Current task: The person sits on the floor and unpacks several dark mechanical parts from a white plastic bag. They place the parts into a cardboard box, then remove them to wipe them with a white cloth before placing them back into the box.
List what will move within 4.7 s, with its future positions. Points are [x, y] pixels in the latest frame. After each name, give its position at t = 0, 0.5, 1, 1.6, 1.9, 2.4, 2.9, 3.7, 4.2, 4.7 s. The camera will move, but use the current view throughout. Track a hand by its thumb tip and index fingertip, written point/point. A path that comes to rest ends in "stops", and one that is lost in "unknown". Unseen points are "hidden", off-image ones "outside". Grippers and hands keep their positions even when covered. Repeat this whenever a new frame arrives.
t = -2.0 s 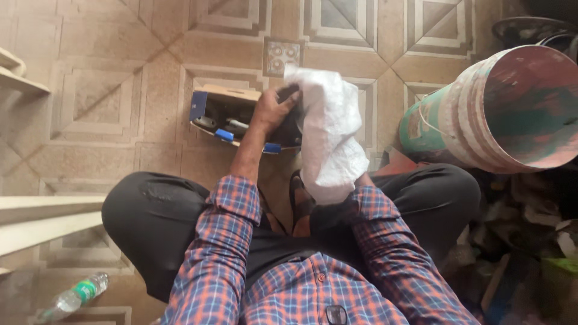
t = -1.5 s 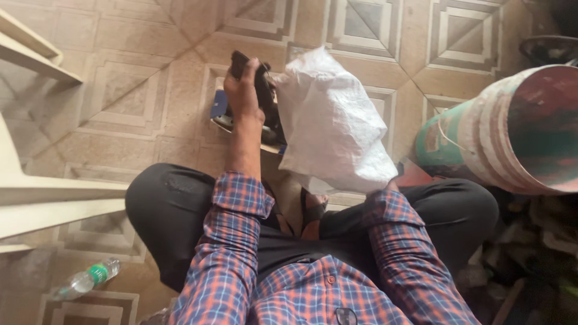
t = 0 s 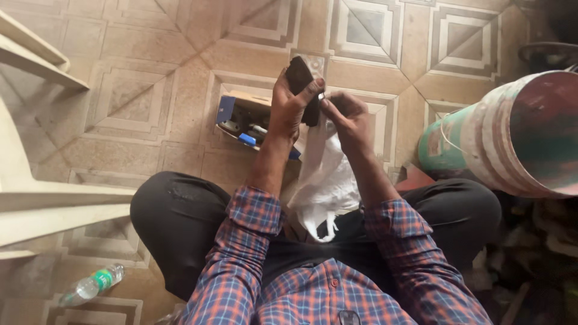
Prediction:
white plastic bag: [323, 176] [393, 151] [402, 113] stops
cardboard box with blue tabs: [253, 125] [253, 125] [253, 125] [288, 118] [288, 130] [288, 127] [288, 122] stops
dark brake pad: [304, 88] [252, 91] [272, 121] hidden hidden hidden hidden hidden hidden hidden
metal ball joint: hidden hidden hidden [275, 130] [275, 130] [273, 137] [293, 109] [280, 94] [280, 91] [277, 90]
left hand: [322, 81]/[311, 71] [263, 82]/[243, 77] [265, 121]/[271, 109] [236, 107]/[231, 90] [223, 131]/[225, 133] [252, 123]/[240, 117] [302, 143]/[278, 100] [273, 111]/[272, 111] [272, 109]/[272, 105] [272, 111]/[271, 105]
right hand: [323, 104]/[322, 103] [437, 127]/[444, 120] [363, 153]/[362, 133] [318, 155]/[316, 151] [329, 155]/[325, 154] [280, 151]/[283, 144] [299, 125]/[307, 122] [285, 128]/[288, 130] stops

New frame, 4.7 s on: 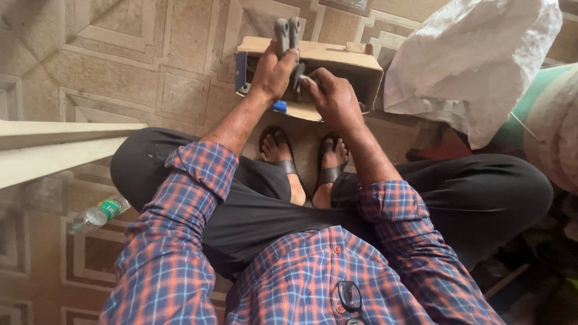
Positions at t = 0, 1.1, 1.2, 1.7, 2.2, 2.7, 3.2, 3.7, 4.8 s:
metal ball joint: [293, 60] [312, 100] [310, 106] [320, 101] [282, 102] stops
left hand: [292, 53]/[292, 42] [281, 40]/[272, 32] [280, 40]/[272, 33] [283, 59]/[272, 58] [310, 64]/[299, 52] [291, 51]/[277, 38] [285, 82]/[282, 76] [289, 99]/[292, 83] [281, 24]/[294, 25]
right hand: [304, 83]/[310, 83] [330, 101]/[343, 106] [325, 103]/[338, 108] [337, 108]/[343, 100] [311, 109]/[321, 97] [315, 105]/[321, 97] [298, 103]/[297, 91] [345, 96]/[344, 93] [311, 53]/[314, 41]

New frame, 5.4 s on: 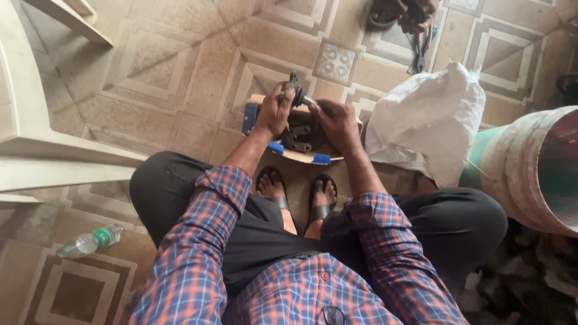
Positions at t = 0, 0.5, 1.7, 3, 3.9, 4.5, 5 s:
metal ball joint: [294, 93] [295, 100] [271, 127] [274, 133] [267, 131] stops
left hand: [291, 90]/[294, 87] [295, 95]/[294, 91] [271, 127]/[262, 119] [273, 121]/[270, 117] [273, 91]/[259, 85] [269, 118]/[256, 105] [267, 116]/[255, 105]
right hand: [311, 107]/[313, 103] [316, 108]/[320, 105] [318, 140]/[320, 126] [310, 134]/[331, 122] [315, 152]/[328, 141] [325, 141]/[326, 138] [346, 133]/[348, 129]

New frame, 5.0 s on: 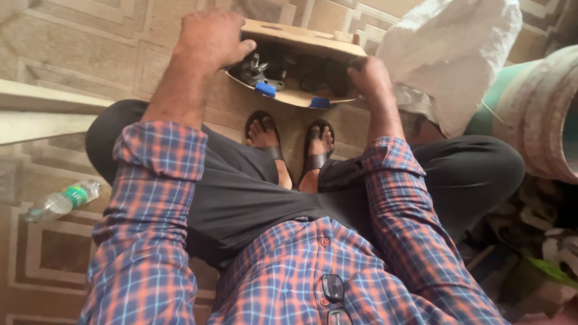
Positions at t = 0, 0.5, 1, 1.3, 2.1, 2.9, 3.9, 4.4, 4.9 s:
dark brake pad: hidden hidden hidden hidden [276, 57] [262, 61] [260, 69] [259, 60] [258, 59]
dark brake pad: hidden hidden hidden hidden hidden hidden [330, 76] [297, 54] [291, 50]
left hand: [252, 48]/[235, 33] [255, 52]/[238, 37] [259, 63]/[249, 43] [261, 71]/[253, 55] [266, 44]/[269, 40] [258, 52]/[252, 43] [254, 59]/[249, 51] [256, 54]/[248, 45] [256, 55]/[253, 45]
right hand: [350, 69]/[352, 64] [330, 89]/[335, 73] [319, 84]/[327, 77] [321, 76]/[323, 75] [289, 59]/[283, 33] [321, 72]/[327, 63] [326, 75]/[330, 72] [316, 54]/[312, 36] [312, 51]/[307, 34]

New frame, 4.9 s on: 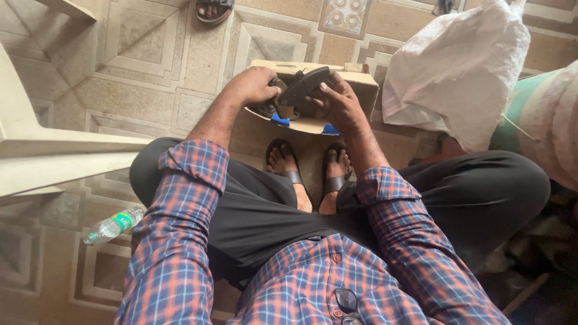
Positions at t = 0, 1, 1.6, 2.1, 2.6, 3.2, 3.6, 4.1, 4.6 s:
dark brake pad: [304, 86] [309, 100] [292, 92] [286, 92] [282, 99] [280, 91] [279, 92] [284, 91] [290, 93]
left hand: [277, 92]/[274, 85] [286, 74]/[285, 87] [290, 94]/[281, 77] [282, 89]/[273, 74] [279, 92]/[268, 79] [279, 89]/[267, 76] [276, 87]/[265, 75] [284, 87]/[275, 75] [288, 83]/[283, 79]
right hand: [323, 85]/[318, 71] [315, 85]/[305, 78] [324, 81]/[319, 71] [329, 107]/[329, 109] [321, 113]/[323, 114] [321, 125]/[321, 127] [324, 125]/[325, 123] [318, 119]/[321, 93] [307, 109]/[318, 81]

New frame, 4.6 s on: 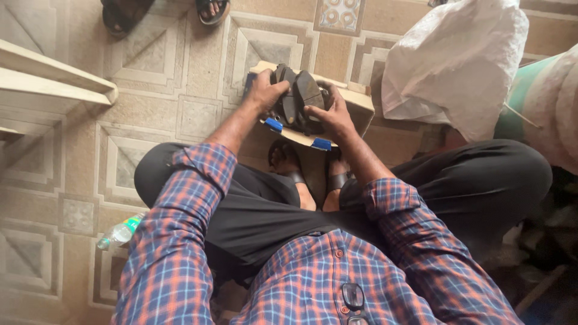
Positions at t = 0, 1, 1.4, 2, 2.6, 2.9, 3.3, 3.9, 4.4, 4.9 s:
dark brake pad: [288, 94] [300, 94] [299, 97] [313, 86] [315, 77] [317, 78] [318, 95] [314, 97] [314, 92] [323, 92]
dark brake pad: [310, 94] [315, 97] [318, 99] [318, 88] [340, 80] [350, 76] [366, 70] [341, 90] [337, 85] [343, 97]
left hand: [285, 84]/[281, 81] [298, 91]/[302, 86] [286, 84]/[302, 85] [303, 82]/[315, 76] [319, 80]/[326, 66] [319, 82]/[330, 72] [305, 82]/[318, 73] [319, 89]/[319, 78] [329, 97]/[320, 78] [339, 99]/[334, 83]
right hand: [305, 109]/[314, 81] [310, 118]/[318, 79] [317, 121]/[318, 89] [313, 89]/[323, 78] [326, 82]/[331, 57] [324, 88]/[332, 58] [355, 72]/[360, 55] [355, 79]/[349, 59] [343, 82]/[344, 67] [351, 81]/[345, 68]

